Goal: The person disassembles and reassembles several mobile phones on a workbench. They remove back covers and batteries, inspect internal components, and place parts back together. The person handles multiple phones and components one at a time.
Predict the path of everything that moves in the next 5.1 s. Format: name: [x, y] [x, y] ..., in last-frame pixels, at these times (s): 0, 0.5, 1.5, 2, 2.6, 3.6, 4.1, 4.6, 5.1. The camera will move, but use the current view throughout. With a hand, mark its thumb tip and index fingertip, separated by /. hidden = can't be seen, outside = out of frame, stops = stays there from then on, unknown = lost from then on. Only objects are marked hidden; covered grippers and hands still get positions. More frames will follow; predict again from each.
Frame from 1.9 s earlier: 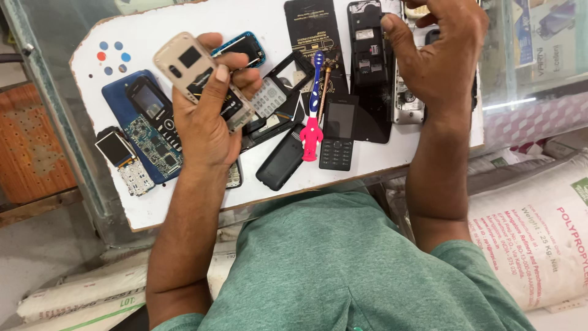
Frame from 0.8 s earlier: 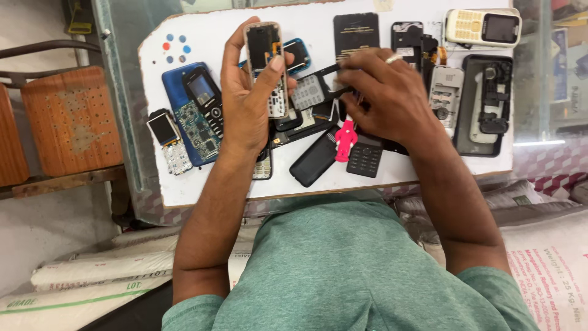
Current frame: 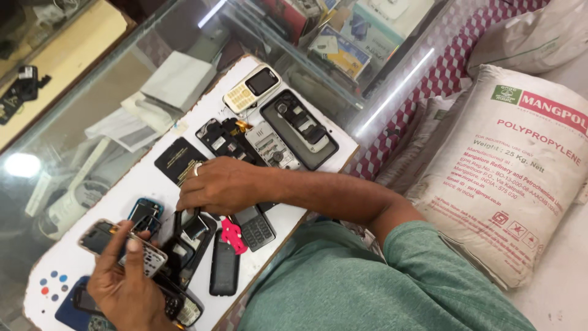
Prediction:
beige phone body: [119, 246] [150, 248] [163, 244] [146, 231] [160, 231] [169, 233] [165, 212] [171, 219] [160, 234]
black front cover with gold keypad: [191, 230] [184, 221] [135, 210] [134, 239] [151, 238] [157, 243] [150, 224] [153, 230] [141, 247]
left hand: [136, 238]/[128, 225] [184, 239]/[170, 230] [149, 233]/[146, 217] [155, 240]/[71, 247] [172, 236]/[109, 222] [164, 236]/[132, 209] [172, 237]/[154, 217] [164, 242]/[147, 226] [135, 241]/[149, 220]
right hand: [200, 206]/[182, 208] [195, 214]/[187, 206] [180, 200]/[181, 200] [183, 220]/[182, 218] [205, 251]/[134, 215] [181, 219]/[148, 197] [166, 188]/[165, 186] [171, 224]/[161, 213] [172, 239]/[158, 222]

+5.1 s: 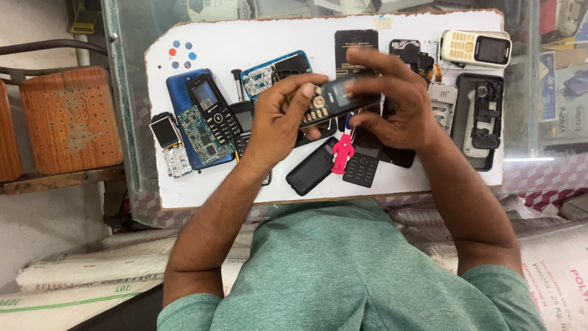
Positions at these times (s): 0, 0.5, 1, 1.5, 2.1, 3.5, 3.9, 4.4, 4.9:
beige phone body: [336, 101] [352, 98] [354, 101] [344, 90] [338, 77] [271, 49] [272, 49] [339, 97] [320, 101]
black front cover with gold keypad: [336, 98] [350, 94] [352, 96] [346, 87] [338, 76] [271, 49] [272, 49] [334, 97] hidden
black phone battery: hidden hidden hidden [338, 97] hidden hidden hidden hidden [325, 113]
left hand: [310, 86]/[326, 79] [332, 110]/[330, 86] [330, 116]/[330, 90] [322, 98]/[326, 80] [334, 103]/[312, 97] [272, 75]/[246, 43] [274, 75]/[249, 44] [314, 124]/[343, 84] [310, 98]/[335, 79]
right hand: [355, 116]/[354, 90] [360, 100]/[364, 85] [363, 108]/[364, 86] [370, 89]/[365, 57] [358, 92]/[344, 73] [398, 62]/[399, 53] [402, 62]/[405, 53] [326, 149]/[350, 86] [313, 154]/[334, 98]

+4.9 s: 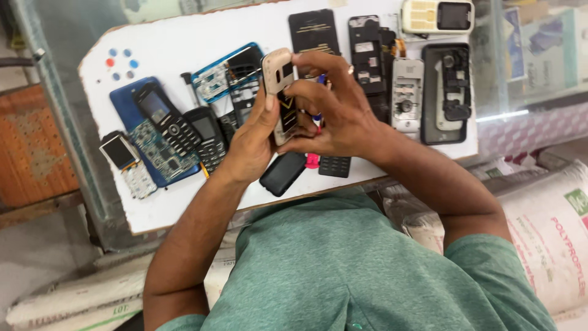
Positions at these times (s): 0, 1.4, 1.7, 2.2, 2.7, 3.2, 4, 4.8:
beige phone body: [280, 97] [244, 86] [251, 87] [247, 95] stops
black phone battery: [287, 109] hidden hidden hidden [352, 61] [338, 63] [320, 96] [312, 92]
black Lava keypad phone: [367, 53] [365, 63] [368, 60] [318, 81] [303, 73] [313, 78] [320, 81] [311, 77]
left hand: [267, 96]/[294, 70] [242, 84]/[234, 68] [250, 86]/[241, 73] [315, 127]/[294, 63] [308, 122]/[279, 60] [311, 127]/[287, 63] [315, 130]/[297, 65] [306, 127]/[285, 62]
right hand: [283, 153]/[292, 92] [352, 73]/[387, 56] [365, 49]/[392, 62] [346, 59]/[331, 62] [357, 58]/[361, 23] [351, 66]/[350, 53] [322, 99]/[326, 75] [315, 134]/[317, 63]

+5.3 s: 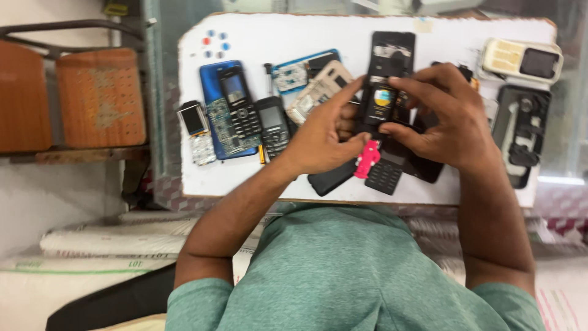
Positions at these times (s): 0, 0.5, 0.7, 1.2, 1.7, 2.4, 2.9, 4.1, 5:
black phone battery: [381, 103] [379, 109] [379, 108] [377, 129] [372, 108] [370, 113] stops
black Lava keypad phone: [385, 88] [382, 95] [382, 97] [371, 123] [366, 99] [364, 104] stops
left hand: [365, 140]/[365, 74] [368, 138]/[367, 80] [368, 131]/[366, 82] [364, 140]/[376, 102] [354, 109]/[347, 61] [360, 114]/[353, 73] [357, 112]/[351, 74] [359, 117]/[353, 77] [363, 122]/[354, 77]
right hand: [381, 131]/[393, 82] [380, 132]/[392, 88] [379, 136]/[389, 93] [393, 114]/[417, 76] [383, 116]/[388, 93] [377, 122]/[379, 108] stops

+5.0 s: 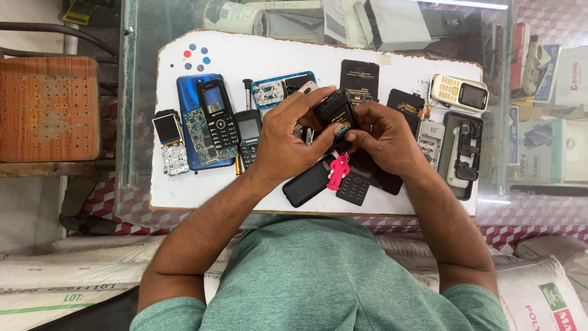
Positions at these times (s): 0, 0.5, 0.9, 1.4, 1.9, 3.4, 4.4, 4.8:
black Lava keypad phone: [336, 117] [336, 116] [336, 117] [336, 118] [336, 118] [337, 119] [339, 125] [356, 138]
left hand: [338, 129]/[332, 88] [338, 126]/[331, 88] [337, 127]/[331, 88] [338, 128]/[331, 90] [338, 129]/[332, 90] [336, 125]/[330, 92] [338, 138]/[338, 116] [336, 134]/[345, 108]
right hand: [348, 134]/[347, 123] [350, 132]/[346, 124] [350, 133]/[345, 125] [351, 134]/[346, 124] [350, 135]/[346, 125] [349, 134]/[347, 126] [352, 138]/[358, 121] [357, 140]/[366, 139]

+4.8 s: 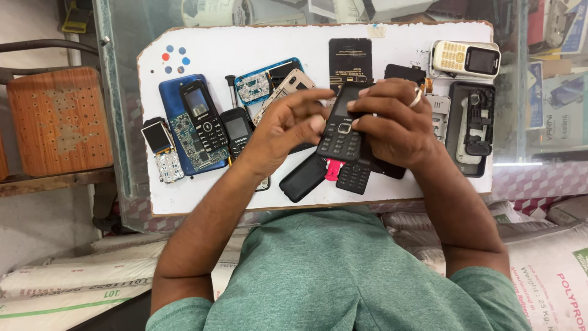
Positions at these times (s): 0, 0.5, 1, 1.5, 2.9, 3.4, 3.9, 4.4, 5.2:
black Lava keypad phone: [346, 122] [333, 105] [337, 94] [333, 94] [320, 97] [321, 97] [323, 99] [323, 102] [317, 101]
left hand: [322, 122]/[332, 91] [332, 130]/[331, 99] [334, 126]/[326, 86] [333, 124]/[326, 88] [327, 125]/[324, 91] [328, 126]/[324, 92] [330, 125]/[326, 95] [329, 128]/[325, 93] [319, 128]/[320, 89]
right hand: [348, 124]/[357, 122] [354, 115]/[362, 100] [352, 114]/[349, 108] [349, 112]/[354, 114] [336, 123]/[344, 114] [336, 124]/[344, 116] [338, 122]/[346, 115] [340, 123]/[339, 111] [348, 112]/[351, 99]

